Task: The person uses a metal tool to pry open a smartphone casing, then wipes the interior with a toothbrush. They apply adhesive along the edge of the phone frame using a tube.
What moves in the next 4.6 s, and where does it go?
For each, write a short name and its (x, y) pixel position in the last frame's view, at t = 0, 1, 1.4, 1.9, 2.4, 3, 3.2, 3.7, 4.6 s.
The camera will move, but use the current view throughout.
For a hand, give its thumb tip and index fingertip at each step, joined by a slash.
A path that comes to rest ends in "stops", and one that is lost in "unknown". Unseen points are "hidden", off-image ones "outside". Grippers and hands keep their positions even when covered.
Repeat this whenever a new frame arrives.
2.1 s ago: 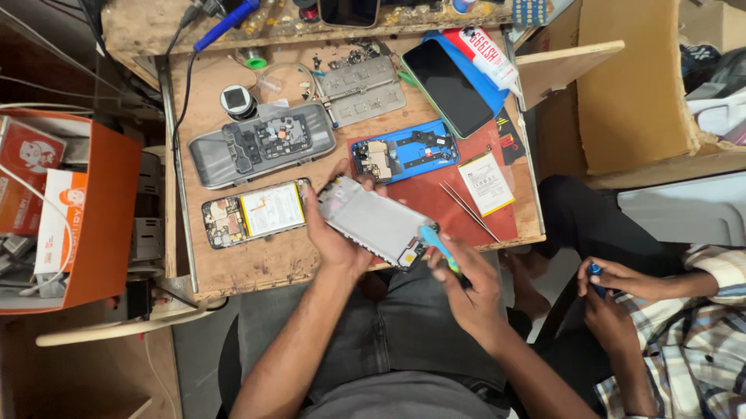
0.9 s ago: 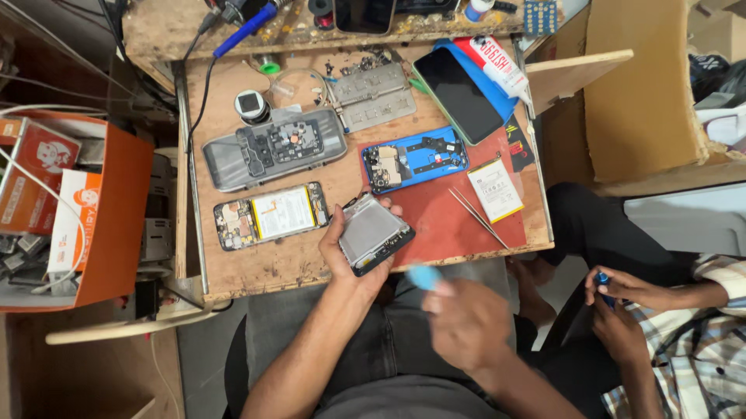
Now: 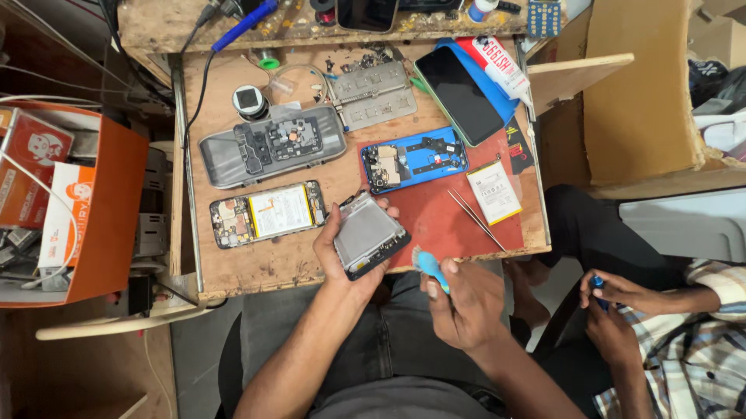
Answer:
phone frame with silver inner plate and black rim: (368, 235) (379, 234) (443, 249) (397, 252) (389, 241) (389, 245) (391, 247) stops
blue and green toothbrush: (444, 285) (472, 278) (573, 245) (539, 188) (502, 199) stops
metal tweezers: (476, 219) (476, 219) (476, 219) (476, 219) (454, 220) (515, 256) (455, 261) (409, 320) (384, 341)
left hand: (331, 203)/(366, 190) (350, 219)/(341, 179) (416, 267)/(404, 211) (400, 247)/(419, 235) (410, 261)/(415, 248) (406, 263)/(414, 249) (402, 264)/(416, 249) (405, 272)/(418, 254) (405, 279)/(418, 257)
right hand: (434, 279)/(448, 257) (410, 286)/(437, 225) (493, 252)/(517, 271) (524, 189)/(534, 179) (469, 219)/(473, 216) (554, 259)/(531, 245) (515, 268)/(493, 263) (444, 293)/(445, 284) (427, 301)/(426, 291)

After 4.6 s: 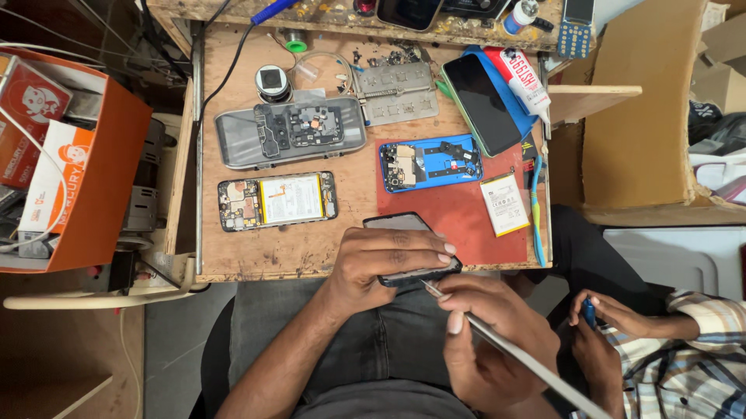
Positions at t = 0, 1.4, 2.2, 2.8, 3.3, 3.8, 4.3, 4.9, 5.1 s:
phone frame with silver inner plate and black rim: (411, 249) (409, 251) (407, 249) (412, 249) (417, 277) (409, 261) (405, 260) stops
metal tweezers: (516, 353) (522, 355) (535, 314) (545, 321) (542, 328) (572, 347) (550, 354) (515, 357) (532, 338)
left hand: (423, 279)/(444, 258) (412, 279)/(441, 261) (406, 276)/(443, 260) (412, 277)/(442, 258) (435, 294)/(439, 261) (426, 282)/(444, 267) (416, 280)/(440, 267) (411, 281)/(437, 265) (410, 280)/(437, 266)
right hand: (451, 303)/(453, 294) (467, 309)/(463, 298) (477, 286)/(463, 279) (479, 295)/(472, 289) (478, 299)/(472, 287) (495, 320)/(486, 317) (474, 310)/(466, 302) (451, 308)/(450, 296) (459, 301)/(454, 297)

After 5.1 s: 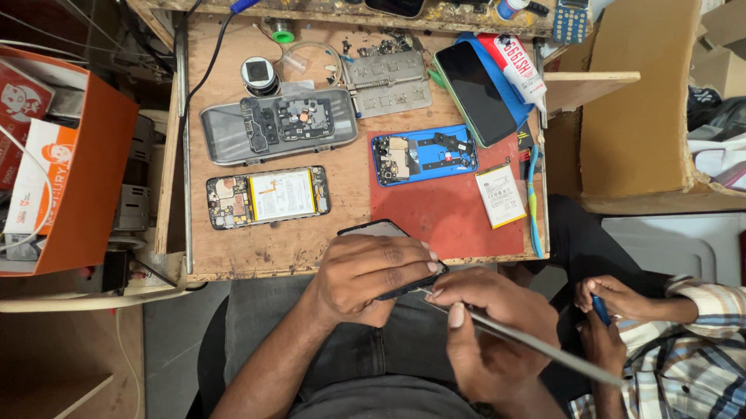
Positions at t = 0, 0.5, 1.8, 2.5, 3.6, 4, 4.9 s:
phone frame with silver inner plate and black rim: (393, 258) (398, 259) (433, 324) (431, 216) stops
blue and green toothbrush: (533, 201) (533, 201) (533, 201) (533, 201) (478, 214) (464, 216) (432, 237)
metal tweezers: (520, 338) (528, 325) (661, 300) (528, 195) (537, 192) stops
left hand: (401, 277)/(428, 263) (405, 273)/(425, 261) (444, 380)/(474, 363) (413, 177)/(418, 167) (430, 191)/(432, 159) (425, 191)/(430, 162) (353, 158)/(433, 160)
right hand: (450, 297)/(445, 293) (461, 295)/(451, 287) (644, 289)/(640, 267) (528, 211)/(536, 193) (466, 221)/(466, 192) (460, 216)/(457, 188) (441, 232)/(424, 207)

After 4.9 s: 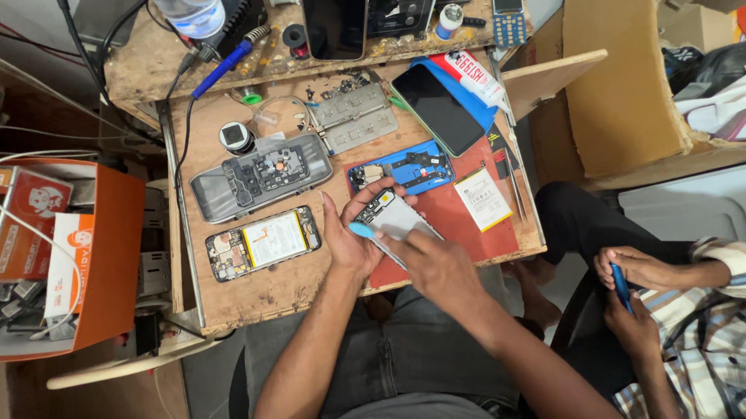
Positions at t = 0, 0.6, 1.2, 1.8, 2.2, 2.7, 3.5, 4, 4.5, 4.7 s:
phone frame with silver inner plate and black rim: (400, 228) (405, 250) (403, 270) (401, 275) (400, 278) (397, 268) (387, 231) stops
blue and green toothbrush: (408, 250) (433, 235) (462, 219) (460, 235) (437, 279) (441, 283) (443, 267) (447, 257) (452, 253) (461, 250)
left hand: (319, 192)/(392, 179) (318, 196)/(404, 193) (331, 193)/(416, 212) (340, 187)/(422, 216) (340, 188)/(421, 219) (336, 186)/(418, 210) (297, 197)/(353, 176) (297, 199)/(353, 176) (303, 200)/(345, 179) (303, 202)/(338, 179)
right hand: (415, 244)/(391, 224) (424, 247)/(398, 229) (427, 230)/(412, 219) (443, 257)/(420, 250) (435, 288)/(404, 281) (441, 297)/(408, 289) (436, 251)/(443, 246) (441, 250)/(447, 245) (446, 255)/(428, 240) (459, 254)/(442, 235)

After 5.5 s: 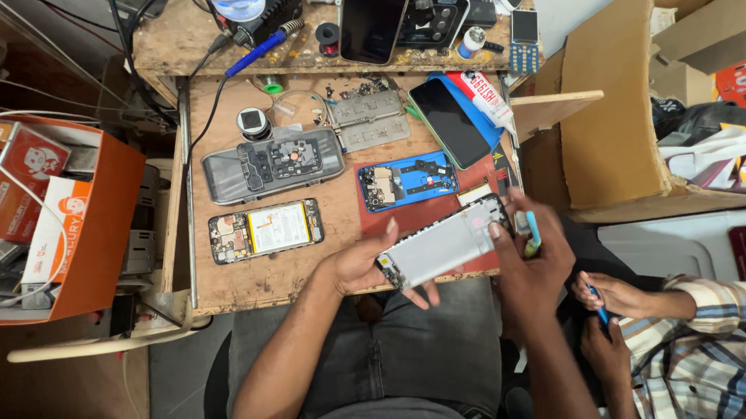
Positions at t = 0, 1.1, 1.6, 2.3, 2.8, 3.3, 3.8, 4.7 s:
phone frame with silver inner plate and black rim: (444, 242) (432, 249) (427, 250) (435, 249) (442, 256) (440, 264) stops
blue and green toothbrush: (532, 236) (472, 242) (491, 248) (480, 277) (517, 267) (513, 268) (504, 274) (502, 274)
left hand: (392, 221)/(450, 250) (376, 203)/(442, 238) (378, 207)/(439, 247) (385, 216)/(440, 246) (394, 223)/(453, 252) (404, 232)/(454, 261) (407, 233)/(452, 256) (408, 239)/(451, 263)
right hand: (496, 236)/(516, 201) (446, 252)/(426, 234) (468, 251)/(450, 230) (459, 276)/(452, 249) (500, 259)/(503, 244) (494, 262)/(496, 246) (488, 265)/(485, 248) (483, 267)/(476, 250)

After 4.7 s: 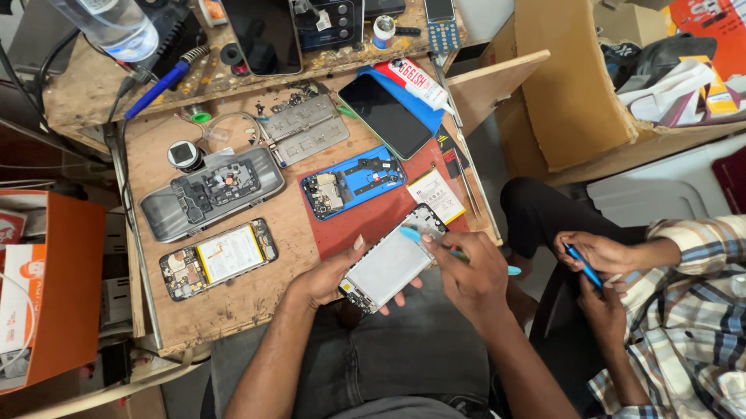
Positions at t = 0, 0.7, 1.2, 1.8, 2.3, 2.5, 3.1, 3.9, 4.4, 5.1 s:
phone frame with silver inner plate and black rim: (393, 258) (393, 253) (391, 250) (390, 249) (390, 250) (390, 248) (388, 246) (382, 238) (381, 232) (390, 228)
blue and green toothbrush: (458, 254) (468, 244) (476, 243) (463, 250) (472, 245) (457, 249) (471, 247) (451, 254) (441, 257) (424, 272)
left hand: (356, 237)/(412, 252) (352, 243)/(409, 246) (348, 235)/(405, 242) (347, 232)/(405, 243) (345, 231)/(404, 246) (344, 232)/(404, 246) (339, 229)/(401, 245) (335, 223)/(396, 234) (333, 219)/(391, 221) (332, 217)/(394, 207)
right hand: (442, 250)/(426, 235) (449, 242)/(444, 228) (461, 237)/(462, 221) (449, 244)/(444, 229) (460, 240)/(455, 225) (448, 245)/(440, 232) (453, 240)/(450, 225) (438, 251)/(430, 235) (429, 256)/(421, 242) (410, 275)/(390, 259)

